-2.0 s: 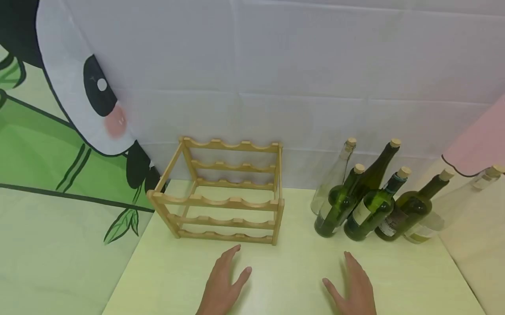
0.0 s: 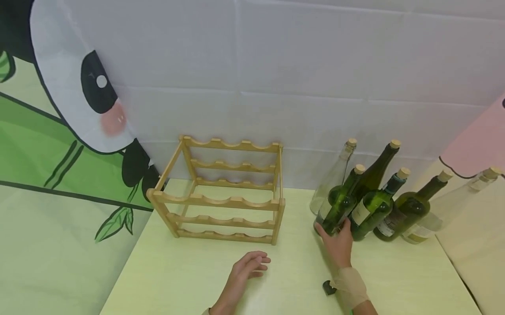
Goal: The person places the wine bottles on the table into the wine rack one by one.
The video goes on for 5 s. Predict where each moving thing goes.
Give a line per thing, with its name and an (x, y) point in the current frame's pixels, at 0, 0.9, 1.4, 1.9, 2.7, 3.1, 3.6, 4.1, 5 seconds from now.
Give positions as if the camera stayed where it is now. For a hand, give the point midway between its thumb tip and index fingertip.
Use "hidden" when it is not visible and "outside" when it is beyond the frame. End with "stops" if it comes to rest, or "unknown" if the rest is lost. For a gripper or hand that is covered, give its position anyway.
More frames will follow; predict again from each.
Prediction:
green wine bottle with gray and white label: (338, 205) (339, 205) (337, 208) (336, 212) (322, 228) (318, 236) (314, 241) (309, 248) (302, 253)
left hand: (256, 254) (264, 257) (263, 257) (261, 255) (259, 245) (263, 248) (265, 252) (271, 261) (276, 277)
right hand: (321, 217) (322, 215) (321, 218) (321, 220) (320, 226) (321, 229) (319, 231) (318, 233) (314, 237)

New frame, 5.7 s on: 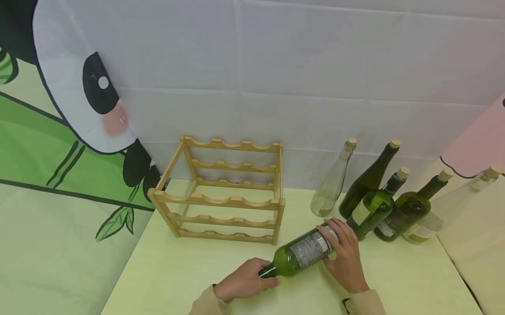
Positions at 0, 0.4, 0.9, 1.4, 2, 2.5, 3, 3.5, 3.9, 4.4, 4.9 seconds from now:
green wine bottle with gray and white label: (300, 254) (298, 254) (294, 254) (291, 255) (282, 257) (271, 259) (259, 264) (246, 260) (241, 257) (229, 258) (220, 258)
left hand: (272, 281) (265, 282) (260, 281) (255, 284) (245, 285) (236, 287) (223, 292) (206, 287) (200, 281) (188, 281) (182, 281)
right hand: (313, 239) (311, 240) (311, 239) (314, 238) (316, 237) (322, 223) (320, 209) (310, 195) (300, 184) (285, 178) (277, 172)

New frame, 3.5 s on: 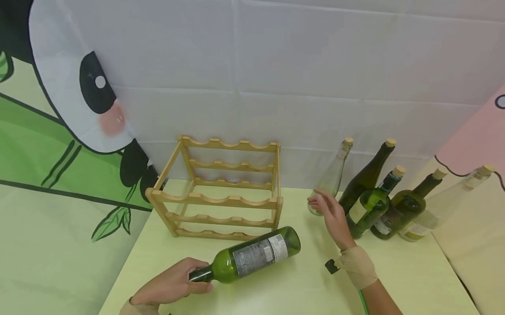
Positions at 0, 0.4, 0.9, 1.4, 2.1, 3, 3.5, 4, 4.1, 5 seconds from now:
green wine bottle with gray and white label: (245, 259) (239, 256) (227, 257) (218, 257) (211, 253) (215, 248) (220, 243) (228, 238) (230, 238) (240, 231)
left hand: (204, 286) (199, 280) (187, 280) (181, 280) (175, 279) (181, 283) (189, 282) (200, 281) (202, 280) (219, 277)
right hand: (308, 194) (297, 183) (283, 177) (275, 171) stops

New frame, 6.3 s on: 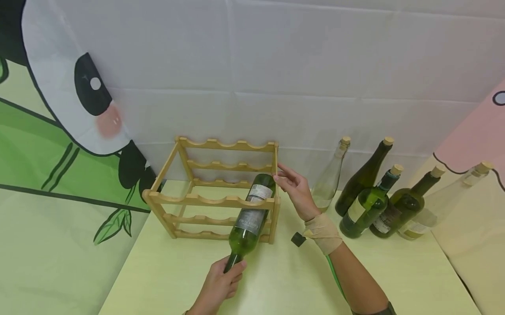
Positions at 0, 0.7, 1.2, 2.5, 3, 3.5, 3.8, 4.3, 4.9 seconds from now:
green wine bottle with gray and white label: (250, 219) (252, 215) (253, 211) (254, 200) (253, 197) stops
left hand: (237, 266) (245, 259) (245, 256) (252, 242) (254, 234) (253, 230) (253, 229) (252, 234) (252, 238)

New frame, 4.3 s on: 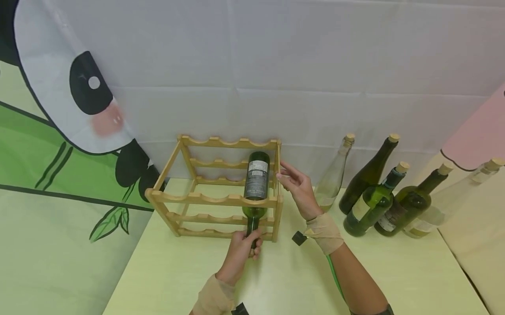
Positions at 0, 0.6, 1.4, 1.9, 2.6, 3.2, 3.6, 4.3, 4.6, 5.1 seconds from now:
clear wine bottle with small white label: (332, 177) (332, 177) (332, 177) (332, 177) (332, 177) (332, 177) (332, 177) (331, 177) (332, 179) (330, 190)
left hand: (255, 233) (255, 237) (256, 233) (256, 231) (230, 227) (243, 209) (278, 210) (305, 222) (305, 224) (302, 226)
right hand: (273, 169) (273, 169) (273, 169) (280, 171) (317, 188) (324, 187) (321, 184) (316, 186) (316, 188) (317, 194)

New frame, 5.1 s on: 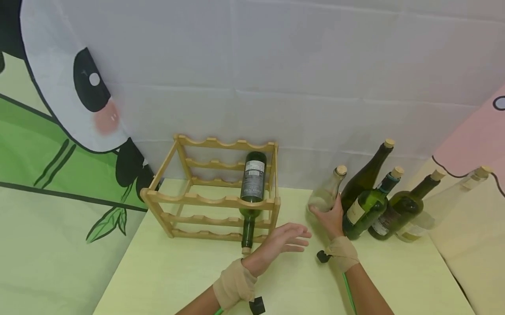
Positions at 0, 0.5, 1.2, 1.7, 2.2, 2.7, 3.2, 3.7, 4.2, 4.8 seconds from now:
clear wine bottle with small white label: (326, 192) (324, 202) (317, 216) (311, 225) (310, 227) (307, 229) (308, 229) (306, 230) (301, 232) (296, 234)
left hand: (298, 228) (298, 228) (297, 232) (296, 239) (297, 249) (298, 256) (295, 257) (289, 258) (284, 260) (272, 264)
right hand: (313, 197) (310, 199) (312, 205) (304, 207) (306, 210) stops

